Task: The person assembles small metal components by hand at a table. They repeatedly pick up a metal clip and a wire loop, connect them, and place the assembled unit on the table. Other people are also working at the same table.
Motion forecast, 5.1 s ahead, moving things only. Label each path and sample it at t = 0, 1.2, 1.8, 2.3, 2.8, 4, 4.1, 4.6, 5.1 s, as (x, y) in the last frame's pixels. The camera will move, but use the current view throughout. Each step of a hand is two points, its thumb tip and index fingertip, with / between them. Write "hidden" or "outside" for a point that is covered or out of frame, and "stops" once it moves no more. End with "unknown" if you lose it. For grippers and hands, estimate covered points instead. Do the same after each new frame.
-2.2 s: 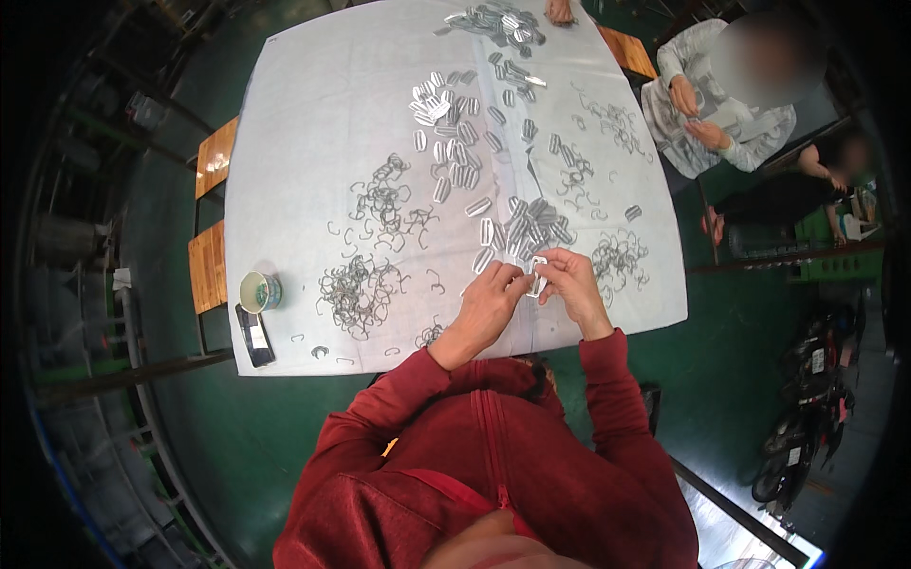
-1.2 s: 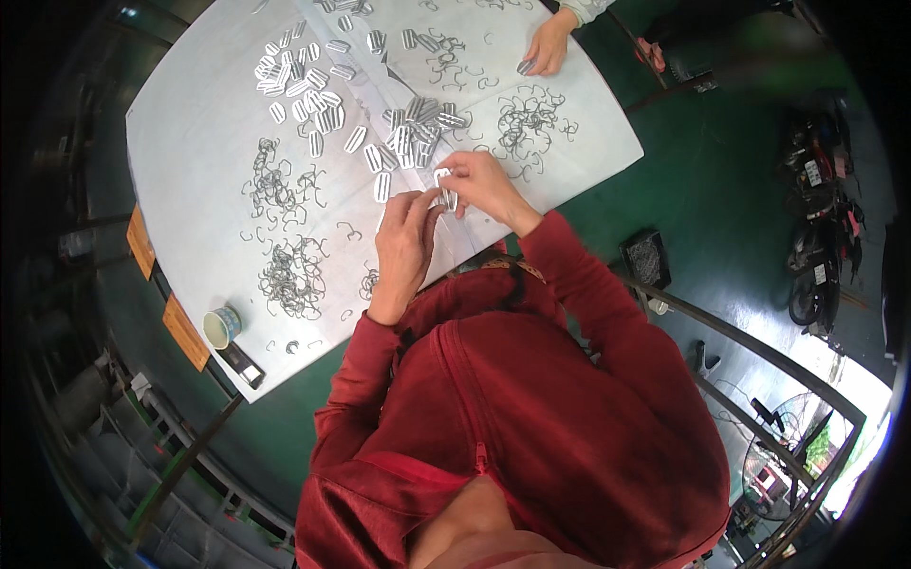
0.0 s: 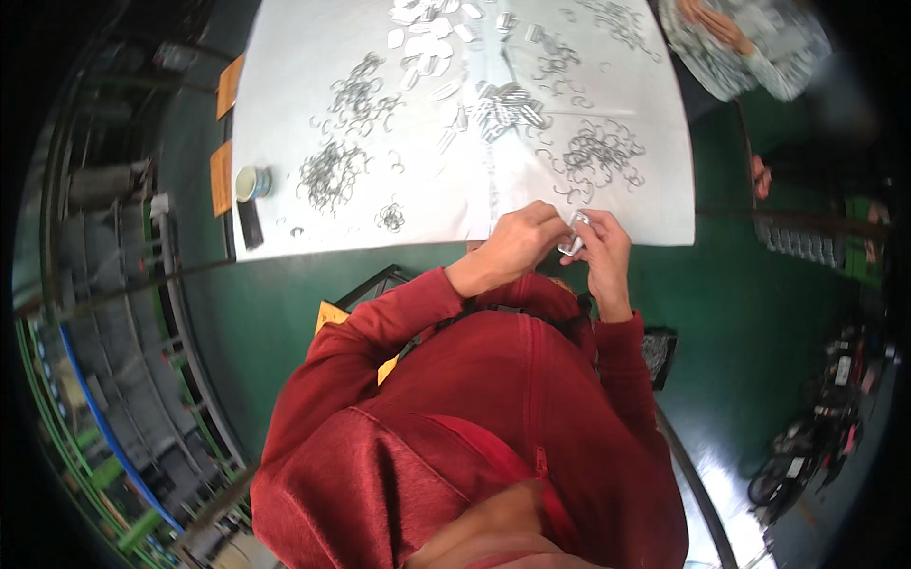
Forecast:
slotted oval metal clip: (574, 235) (577, 215) (571, 197) (559, 205) (562, 183) (582, 196) stops
left hand: (563, 242)/(564, 232) (563, 227)/(561, 209) (562, 208)/(560, 194) (543, 174)/(538, 165) (547, 191)/(544, 184) (567, 203)/(563, 193) (566, 203)/(559, 196) (571, 202)/(565, 196) (565, 198)/(561, 190)
right hand: (579, 222)/(577, 214) (574, 200)/(572, 191) (576, 184)/(573, 175) (568, 188)/(562, 179) (564, 179)/(570, 163) (586, 195)/(588, 180) (582, 198)/(582, 181) (588, 198)/(586, 181) (588, 195)/(576, 194)

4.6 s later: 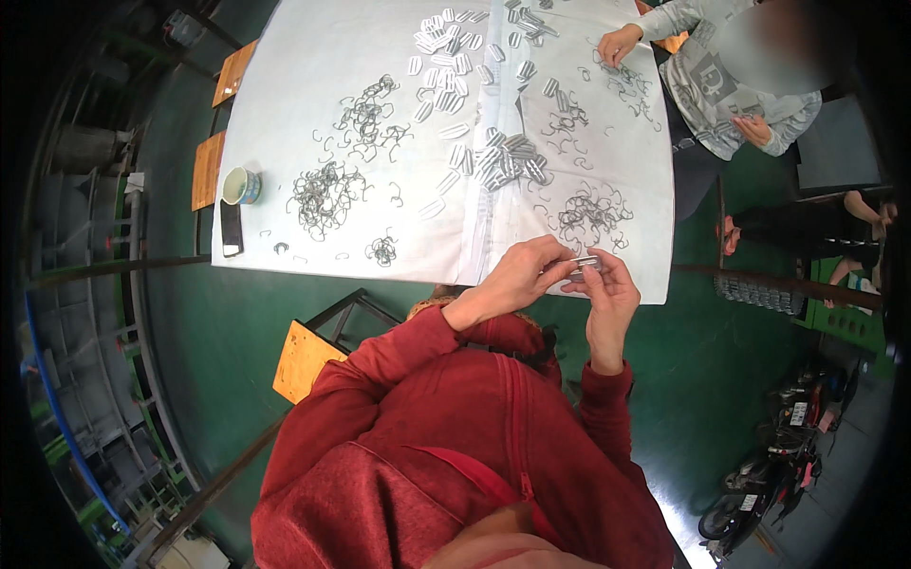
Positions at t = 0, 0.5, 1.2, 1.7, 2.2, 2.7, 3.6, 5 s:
slotted oval metal clip: (584, 266) (581, 265) (566, 271) (571, 258) (571, 263) (580, 258) (570, 235) (546, 243)
left hand: (573, 268)/(566, 261) (568, 263)/(564, 254) (557, 268)/(553, 261) (564, 259)/(559, 248) (561, 265)/(562, 252) (567, 259)/(568, 249) (567, 240)/(564, 228) (529, 239)/(530, 236)
right hand: (588, 265)/(588, 249) (587, 262)/(575, 259) (575, 268)/(567, 276) (581, 257)/(573, 257) (579, 261)/(575, 257) (586, 257)/(581, 253) (585, 241)/(578, 238) (552, 244)/(547, 242)

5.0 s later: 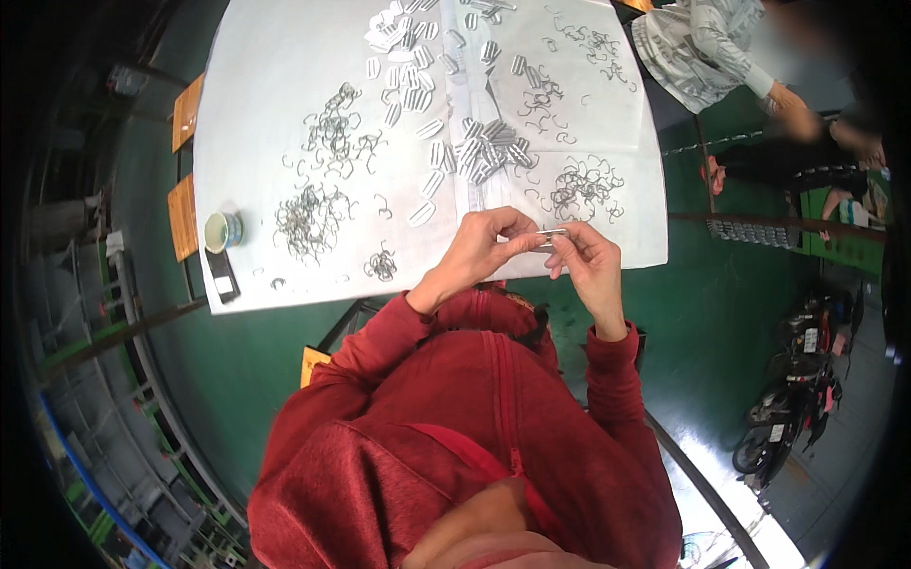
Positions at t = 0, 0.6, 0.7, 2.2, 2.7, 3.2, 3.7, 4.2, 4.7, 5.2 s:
slotted oval metal clip: (549, 238) (567, 208) (574, 197) (632, 134) (629, 131) (641, 148) (650, 147) stops
curved wire loop: hidden hidden hidden (515, 109) (585, 125) (627, 148) (641, 144) (642, 143) (647, 146) hidden
left hand: (532, 238)/(531, 233) (563, 213)/(555, 206) (572, 200)/(565, 198) (511, 121)/(512, 116) (580, 122)/(577, 124) (625, 154)/(618, 148) (639, 144)/(634, 142) stops
right hand: (555, 238)/(550, 236) (575, 207)/(569, 206) (585, 197)/(578, 194) (635, 132)/(633, 126) (642, 125)/(627, 119) (652, 144)/(642, 131) (659, 141)/(654, 130) (661, 142)/(658, 133) (665, 142)/(662, 132) (664, 135)/(658, 128)

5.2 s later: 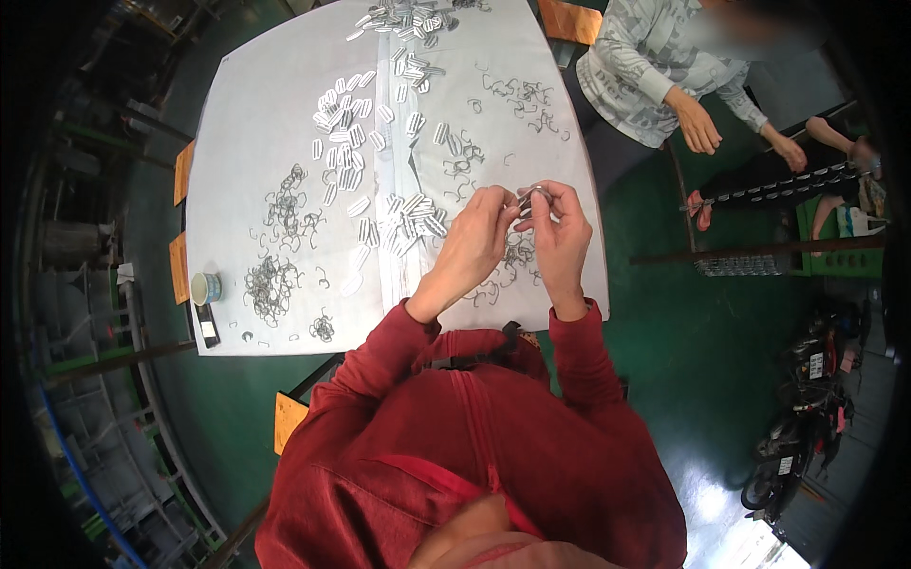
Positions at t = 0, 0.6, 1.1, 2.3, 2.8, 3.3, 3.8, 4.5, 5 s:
slotted oval metal clip: (527, 203) (556, 188) (537, 199) (566, 189) (543, 190) (529, 189) (523, 194) (519, 195) (519, 206)
left hand: (513, 209)/(508, 206) (521, 227)/(525, 222) (520, 201)/(516, 198) (512, 228)/(513, 231) (513, 217)/(511, 216) (506, 206)/(504, 206) (502, 197)/(512, 207) (502, 201)/(509, 208) (506, 209)/(511, 219)
right hand: (537, 195)/(534, 187) (569, 175)/(562, 169) (543, 185)/(542, 175) (569, 180)/(568, 173) (542, 188)/(549, 171) (538, 186)/(540, 177) (534, 203)/(548, 205) (532, 205)/(543, 207) (533, 218)/(543, 215)

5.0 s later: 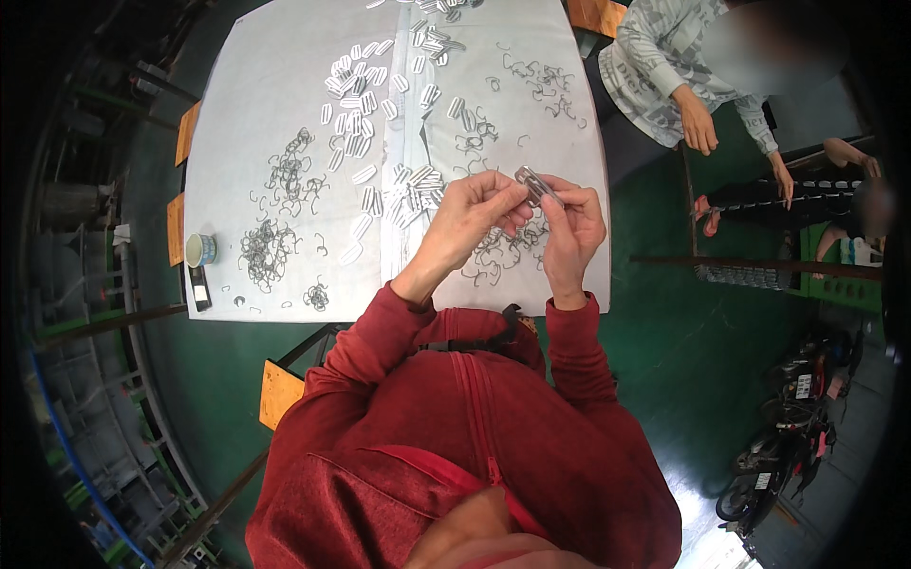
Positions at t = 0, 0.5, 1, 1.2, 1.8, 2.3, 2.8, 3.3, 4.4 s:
slotted oval metal clip: (534, 185) (529, 186) (528, 191) (550, 172) (543, 174) (543, 177) (535, 186) (539, 187) (528, 173)
left hand: (521, 186)/(524, 198) (521, 191)/(524, 199) (524, 188)/(526, 209) (540, 216)/(537, 235) (531, 184)/(537, 192) (529, 177)/(538, 187) (517, 179)/(528, 190) (522, 178)/(527, 197) (523, 177)/(526, 189)
right hand: (546, 199)/(557, 197) (546, 200)/(547, 180) (540, 201)/(542, 188) (561, 183)/(561, 173) (556, 181)/(560, 166) (555, 192)/(561, 172) (543, 198)/(544, 180) (542, 195)/(540, 182) (541, 181)/(536, 172)

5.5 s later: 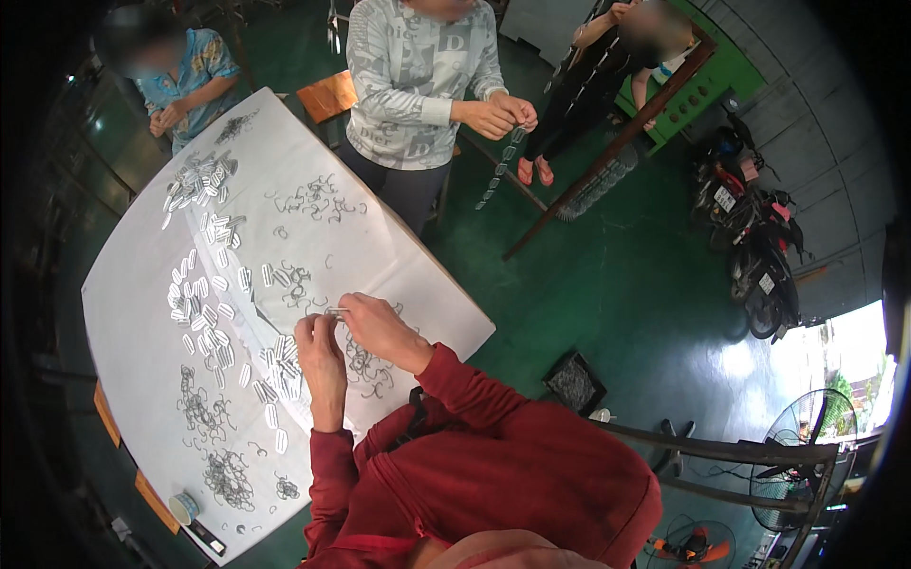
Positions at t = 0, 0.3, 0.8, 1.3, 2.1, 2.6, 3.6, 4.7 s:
slotted oval metal clip: (337, 313) (354, 319) (360, 311) (356, 315) (342, 342) (330, 347) (337, 351) (342, 329)
left hand: (331, 324)/(332, 317) (319, 334)/(323, 326) (304, 391)/(303, 392) (323, 399)/(321, 401) (306, 350)/(305, 339) (331, 346)/(321, 341) (331, 356)/(325, 354) (341, 337)/(337, 332)
right hand: (348, 313)/(346, 308) (358, 316)/(359, 315) (358, 312)/(357, 307) (360, 311)/(351, 309) (347, 340)/(345, 334) (339, 341)/(332, 337) (337, 336)/(335, 344) (343, 316)/(338, 320)

